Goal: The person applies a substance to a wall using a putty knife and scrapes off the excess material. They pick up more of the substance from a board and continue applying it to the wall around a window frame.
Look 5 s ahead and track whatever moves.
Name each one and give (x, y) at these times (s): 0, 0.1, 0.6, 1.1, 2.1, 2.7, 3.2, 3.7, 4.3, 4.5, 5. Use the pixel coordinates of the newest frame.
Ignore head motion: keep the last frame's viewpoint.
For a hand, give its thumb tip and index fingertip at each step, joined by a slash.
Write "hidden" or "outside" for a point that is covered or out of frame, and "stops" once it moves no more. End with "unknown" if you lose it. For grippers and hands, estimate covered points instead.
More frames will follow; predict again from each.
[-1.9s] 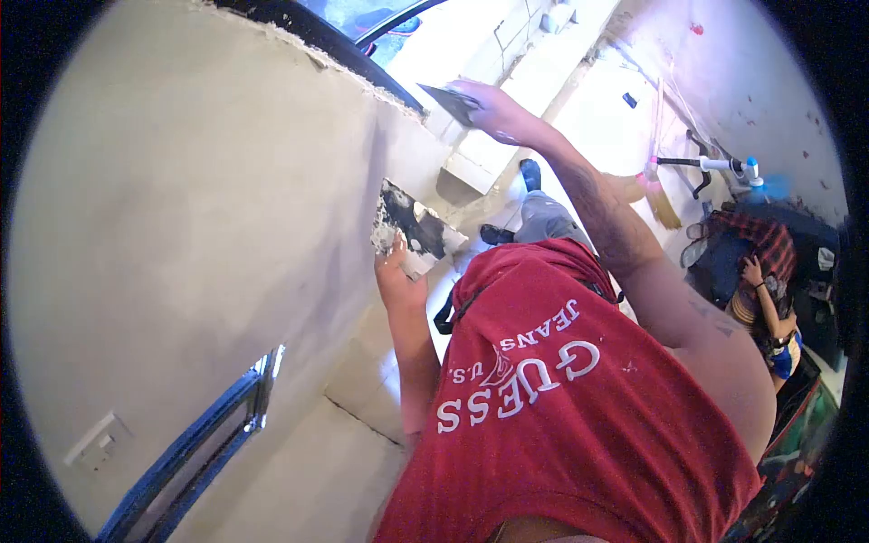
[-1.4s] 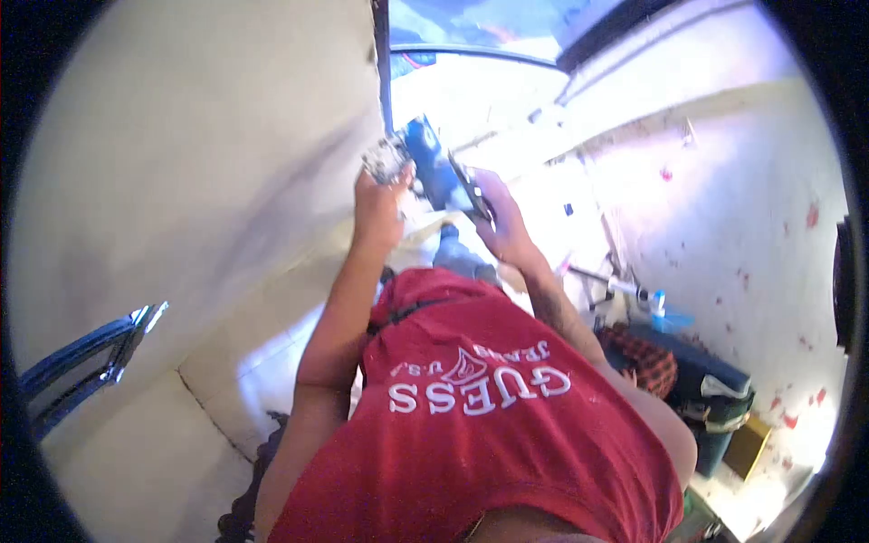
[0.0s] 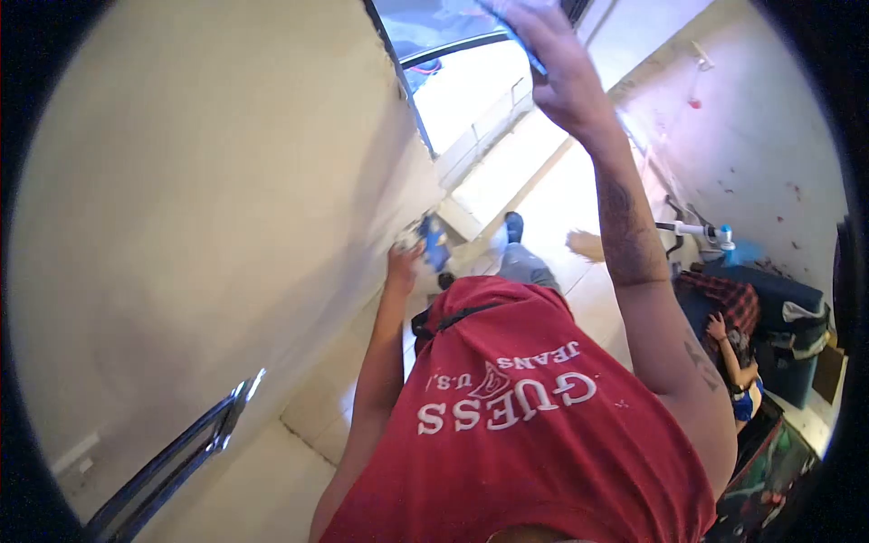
putty-crusted metal scraper: (428, 240) (413, 268) (398, 290) (410, 265) (405, 273) (422, 266) (434, 254) (458, 231) (451, 227) stops
dark metal scraper: (515, 34) (533, 25) (476, 147) (522, 140) (484, 239) (500, 104) (441, 183) (417, 197) (294, 212) (290, 207) (284, 212)
left hand: (423, 248)/(419, 235) (409, 270)/(404, 256) (392, 290)/(394, 286) (395, 288)/(402, 264) (412, 286)/(412, 278) (429, 287)/(423, 274) (435, 274)/(430, 260) (458, 243)/(455, 231) (447, 236)/(446, 221) stops
right hand: (520, 54)/(494, 10) (524, 12)/outside (493, 156)/(461, 122) (533, 163)/(521, 131) (506, 241)/(484, 234) (533, 96)/(504, 80) (454, 184)/(436, 161) (433, 190)/(413, 207) (321, 190)/(285, 232) (307, 191)/(274, 229) (325, 190)/(278, 227)

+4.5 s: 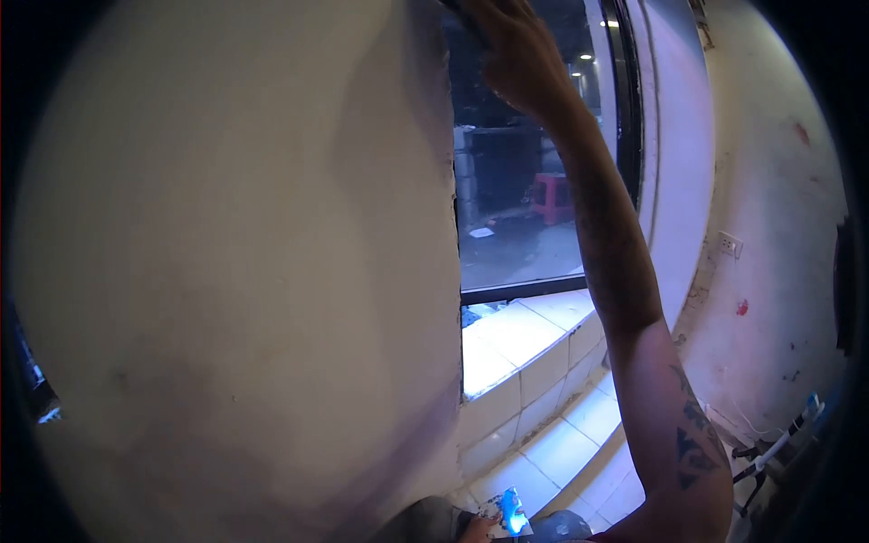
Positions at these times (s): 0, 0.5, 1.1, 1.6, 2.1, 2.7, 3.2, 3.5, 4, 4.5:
putty-crusted metal scraper: (508, 512) (503, 511) (502, 511) (501, 513) (501, 515) (505, 506) (493, 453) (479, 462) (510, 414) (523, 365)
dark metal scraper: (462, 16) (436, 38) (449, 76) (451, 117) (457, 188) (569, 243) (542, 38) (513, 28) (556, 272) (566, 345)
left hand: (495, 524)/(500, 502) (489, 525)/(497, 502) (485, 529)/(495, 507) (483, 533)/(494, 510) (483, 539)/(497, 516) (498, 523)/(505, 498) (511, 477)/(495, 448) (500, 489)/(481, 463) (526, 441)/(510, 421) (525, 380)/(509, 368)
right hand: (482, 32)/outside (487, 69)/(431, 19) (481, 102)/(442, 54) (478, 151)/(445, 94) (465, 216)/(454, 167) (573, 266)/(575, 227) (540, 55)/(543, 36) (511, 46)/(516, 15) (575, 283)/(562, 261) (575, 366)/(555, 341)

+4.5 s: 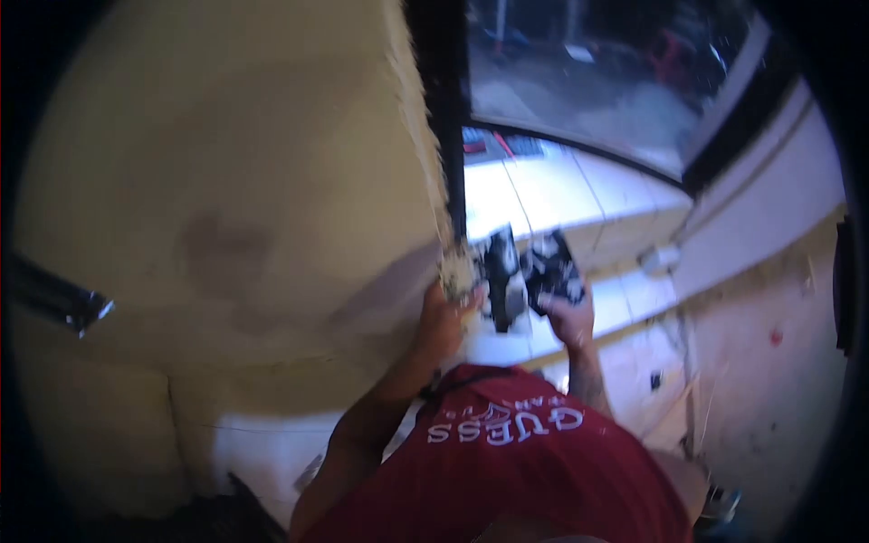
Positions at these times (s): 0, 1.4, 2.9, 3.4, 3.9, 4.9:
putty-crusted metal scraper: (486, 276) (480, 283) (415, 355) (426, 347) stops
dark metal scraper: (551, 270) (556, 307) (302, 1) (329, 79) hidden hidden
left hand: (477, 293)/(473, 271) (476, 291)/(469, 273) (413, 351)/(409, 342) (425, 346)/(421, 335) (419, 349)/(415, 338) (417, 348)/(412, 339)
right hand: (542, 300)/(546, 255) (567, 321)/(543, 288) (375, 37)/outside (392, 121)/(308, 14) unknown

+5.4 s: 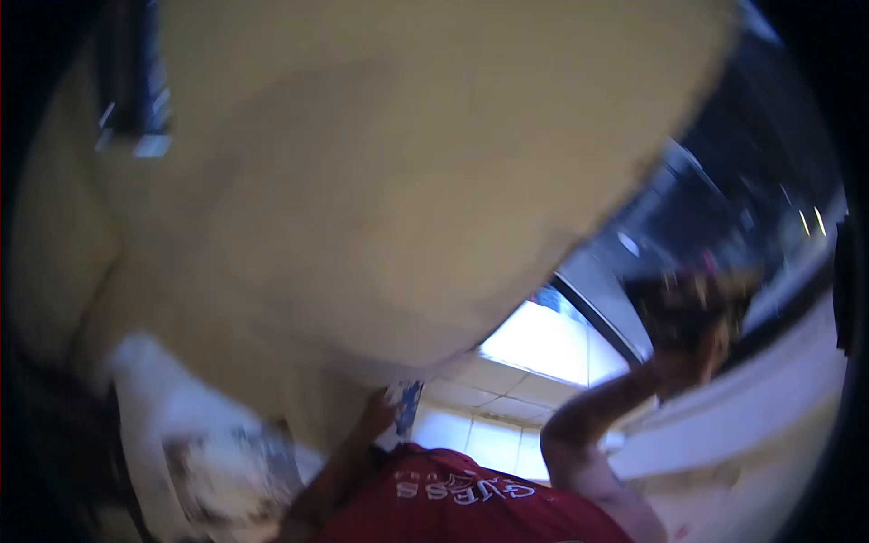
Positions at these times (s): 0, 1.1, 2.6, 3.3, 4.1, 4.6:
putty-crusted metal scraper: (403, 406) (357, 538) outside outside stops
dark metal scraper: (688, 308) (445, 509) outside outside outside (249, 529)
left hand: (404, 404)/(400, 392) (358, 541)/(345, 530) outside outside outside outside
right hand: (701, 310)/(720, 289) (446, 502)/(435, 482) outside outside outside (256, 535)/(242, 528)

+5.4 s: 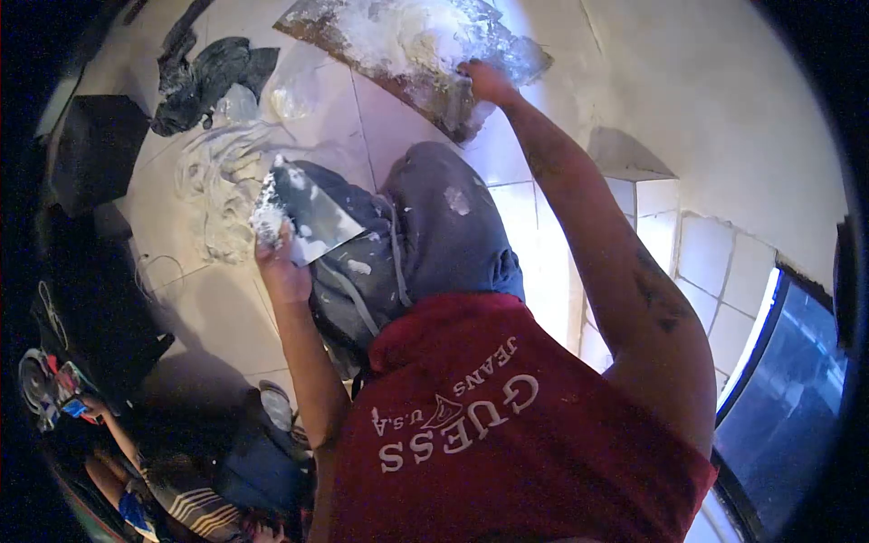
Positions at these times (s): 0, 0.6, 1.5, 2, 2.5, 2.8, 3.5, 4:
putty-crusted metal scraper: (304, 214) (305, 230) (303, 227) (311, 228) (311, 226) (311, 229) (310, 231) (308, 237)
dark metal scraper: (463, 71) (439, 69) (437, 64) (442, 57) (448, 65) (471, 54) (483, 68) (466, 53)
left hand: (289, 230)/(278, 215) (292, 248)/(274, 230) (290, 242)/(276, 225) (296, 241)/(283, 223) (295, 238)/(284, 223) (297, 244)/(287, 227) (296, 246)/(284, 229) (293, 253)/(282, 238)
right hand: (474, 81)/(460, 69) (457, 73)/(445, 70) (454, 66)/(445, 63) (460, 51)/(447, 46) (457, 66)/(451, 62) (479, 52)/(477, 46) (469, 80)/(469, 77) (478, 60)/(472, 54)

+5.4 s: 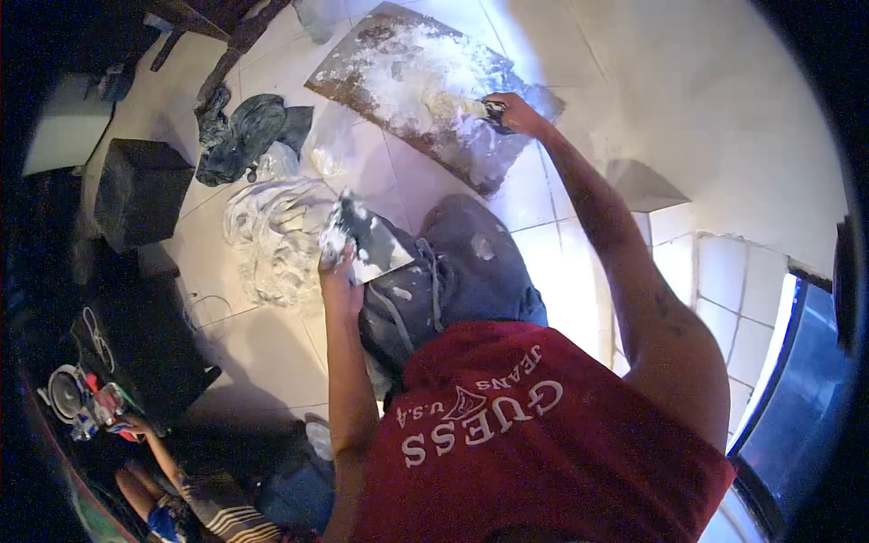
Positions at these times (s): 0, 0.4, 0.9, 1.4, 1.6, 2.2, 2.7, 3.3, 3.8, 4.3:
putty-crusted metal scraper: (363, 240) (574, 242) (582, 298) (638, 261) (645, 273) (632, 238) (691, 224) (707, 164) (734, 195) (741, 199)
dark metal scraper: (493, 114) (636, 315) (587, 335) (654, 348) (660, 337) (665, 313) (802, 385) hidden hidden hidden
left hand: (355, 248)/(346, 234) (562, 255)/(567, 234) (543, 310)/(556, 300) (617, 263)/(626, 256) (629, 255)/(639, 250) (630, 234)/(632, 225) (693, 209)/(694, 206) (707, 154)/(708, 151) (723, 188)/(726, 186) (727, 192)/(740, 187)
right hand: (499, 124)/(484, 108) (621, 327)/(649, 305) (599, 330)/(614, 308) (640, 365)/(667, 348) (647, 351)/(673, 334) (662, 331)/(672, 298) (794, 393)/(805, 388) unknown

